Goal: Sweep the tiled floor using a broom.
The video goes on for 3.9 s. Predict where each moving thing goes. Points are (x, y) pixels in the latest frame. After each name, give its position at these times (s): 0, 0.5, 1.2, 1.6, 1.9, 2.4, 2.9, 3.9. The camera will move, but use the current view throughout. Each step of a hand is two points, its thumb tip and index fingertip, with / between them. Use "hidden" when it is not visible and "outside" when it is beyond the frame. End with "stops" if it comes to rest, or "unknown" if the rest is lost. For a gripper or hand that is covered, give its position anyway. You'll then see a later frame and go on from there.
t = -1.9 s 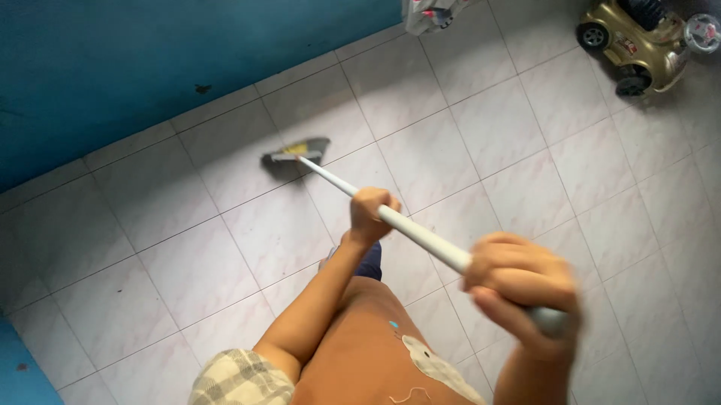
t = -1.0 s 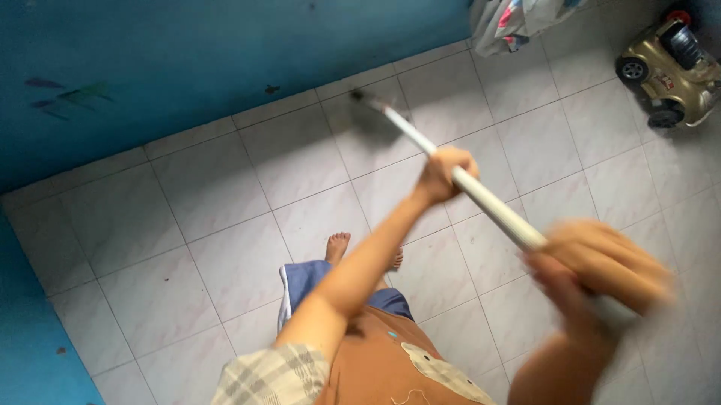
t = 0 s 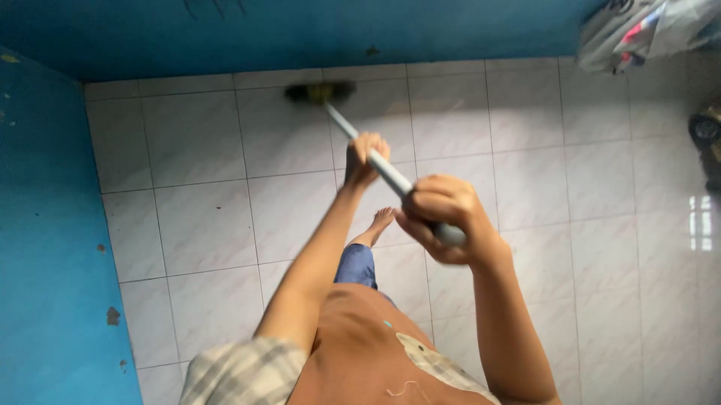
broom with white handle: (374, 159) (246, 124) (94, 123) outside outside (12, 239) (150, 302) (241, 306)
left hand: (385, 141)/(376, 153) (296, 115)/(292, 128) (185, 111)/(177, 124) (84, 96)/(83, 109) (57, 148)/(51, 162) (82, 193)/(91, 211) (211, 244)/(213, 259) (256, 288)/(257, 295)
right hand: (405, 219)/(429, 228) (237, 198)/(259, 206) outside outside outside outside (85, 366)/(102, 352) (388, 393)/(393, 387)

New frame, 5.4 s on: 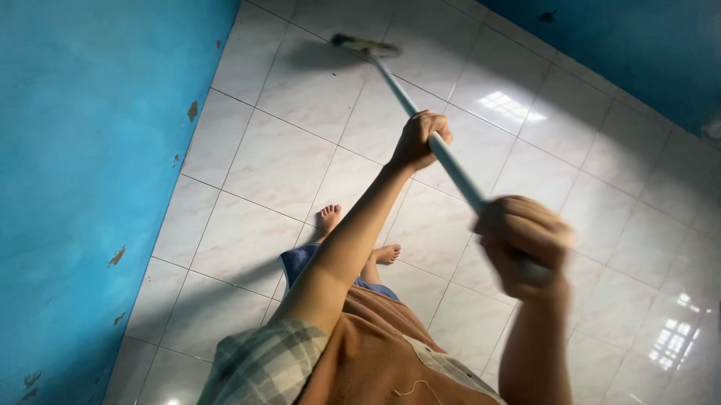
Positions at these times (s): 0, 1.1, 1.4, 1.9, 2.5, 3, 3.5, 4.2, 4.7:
broom with white handle: (435, 141) (615, 334) (684, 284) outside outside outside outside outside outside
left hand: (452, 135)/(439, 143) (594, 324)/(577, 323) (651, 273)/(638, 271) (671, 359)/(652, 353) (664, 365)/(656, 357) outside outside outside outside
right hand: (492, 234)/(498, 239) outside outside outside outside outside outside outside outside

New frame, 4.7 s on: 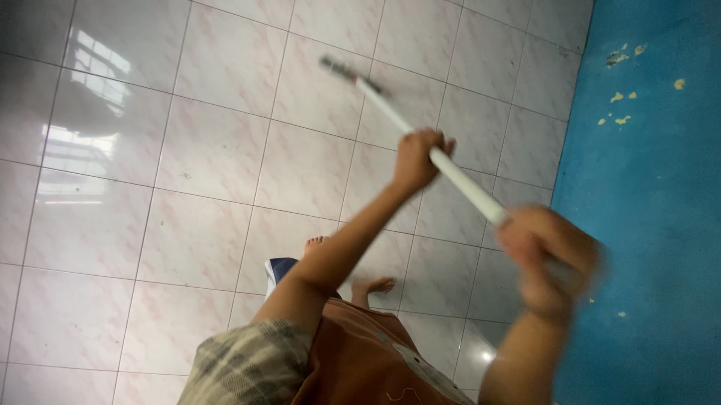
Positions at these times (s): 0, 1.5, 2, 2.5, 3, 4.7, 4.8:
broom with white handle: (437, 158) (644, 312) (688, 195) outside outside (602, 355) (585, 374)
left hand: (454, 144)/(440, 154) (626, 289)/(607, 297) (652, 187)/(634, 192) outside/(720, 200) outside (612, 344)/(600, 348) (564, 319)/(554, 324)
right hand: (508, 262)/(509, 262) outside outside outside outside unknown

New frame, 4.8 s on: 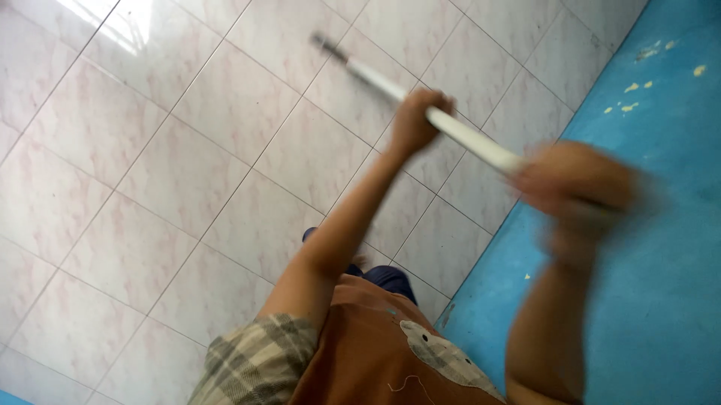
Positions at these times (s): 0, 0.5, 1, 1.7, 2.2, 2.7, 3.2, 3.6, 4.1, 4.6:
broom with white handle: (435, 116) (333, 263) (233, 164) (27, 62) outside outside outside outside outside outside
left hand: (450, 104)/(438, 114) (371, 218)/(360, 235) (284, 136)/(274, 144) (136, 58)/(125, 67) outside outside outside outside outside outside
right hand: (536, 182)/(538, 190) (456, 372)/outside (193, 238)/(207, 250) outside outside outside outside unknown

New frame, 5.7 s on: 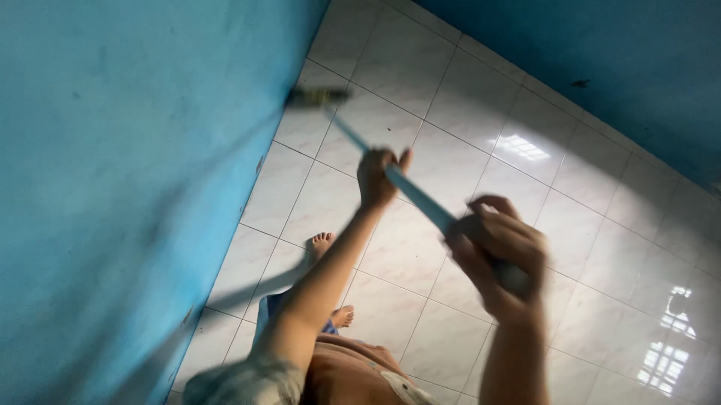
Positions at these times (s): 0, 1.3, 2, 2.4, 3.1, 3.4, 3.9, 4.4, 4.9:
broom with white handle: (392, 172) (378, 371) outside outside outside outside outside outside outside
left hand: (411, 151)/(393, 168) (411, 317)/(390, 326) (459, 388)/(438, 389) outside outside outside outside outside outside
right hand: (453, 238)/(456, 231) outside outside unknown

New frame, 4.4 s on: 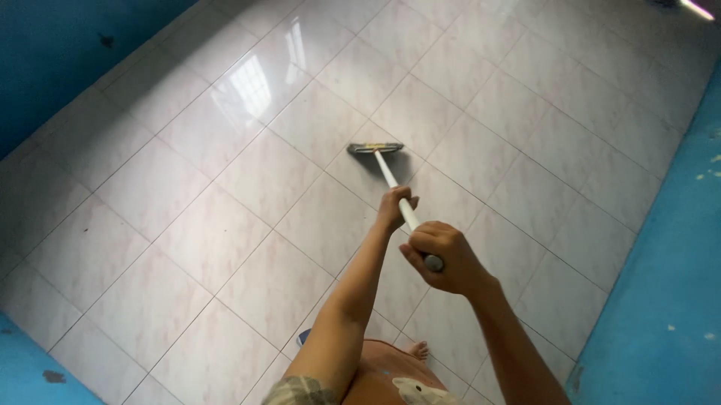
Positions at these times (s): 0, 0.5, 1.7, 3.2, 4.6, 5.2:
broom with white handle: (403, 205) (571, 308) (577, 350) outside outside outside
left hand: (420, 201)/(409, 204) (552, 290)/(534, 299) (561, 338)/(555, 336) outside outside outside
right hand: (412, 247)/(427, 256) outside outside outside outside outside

